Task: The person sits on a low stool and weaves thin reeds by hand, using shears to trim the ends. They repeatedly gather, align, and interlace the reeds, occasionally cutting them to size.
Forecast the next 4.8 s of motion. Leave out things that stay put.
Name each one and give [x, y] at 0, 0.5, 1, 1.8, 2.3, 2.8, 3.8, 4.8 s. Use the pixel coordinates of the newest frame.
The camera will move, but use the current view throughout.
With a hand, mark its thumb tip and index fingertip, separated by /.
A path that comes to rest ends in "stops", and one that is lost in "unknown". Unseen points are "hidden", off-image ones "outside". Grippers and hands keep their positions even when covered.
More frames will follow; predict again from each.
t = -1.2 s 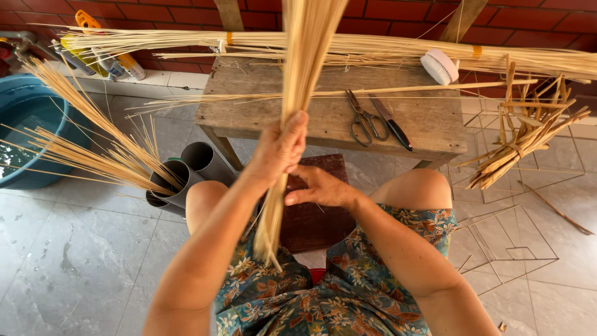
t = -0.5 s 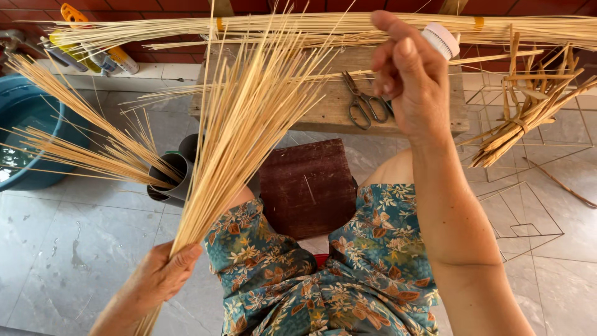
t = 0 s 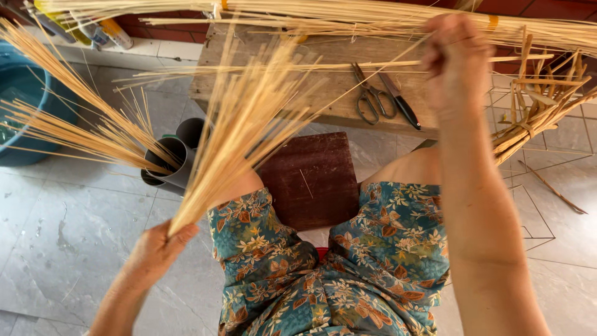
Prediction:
bundle of thin pale reeds: [211, 177] [164, 173] [224, 177] [38, 227] [289, 107] [318, 84] [256, 86] [196, 91]
few long loose reed strands: [364, 82] [413, 166] [384, 149] [429, 119] [402, 98] [351, 61] [361, 84] [214, 109]
left hand: [192, 230]/[187, 231] [154, 215]/[143, 215] [199, 212]/[183, 210] [80, 218]/[78, 224] [313, 113]/[324, 98] [340, 86]/[360, 94] [282, 90]/[290, 93] [201, 58]/[208, 85]
right hand: [450, 24]/[447, 34] outside/[502, 20] [377, 10]/[376, 30] [515, 29]/[520, 32] unknown

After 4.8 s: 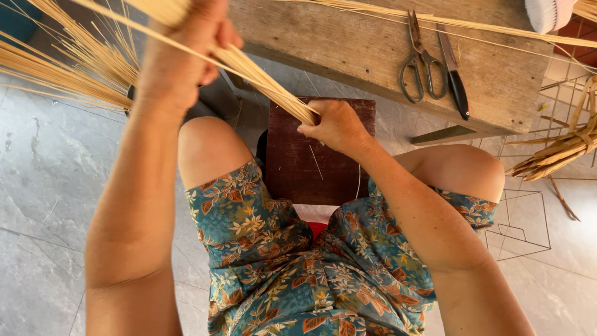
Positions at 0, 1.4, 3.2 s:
bundle of thin pale reeds: [201, 33] [49, 30] [163, 18]
few long loose reed strands: [224, 63] [396, 56] [404, 58]
left hand: outside/[221, 34] outside/[28, 5] outside
right hand: [301, 130]/[310, 121] [357, 80]/[354, 81] [366, 86]/[361, 88]

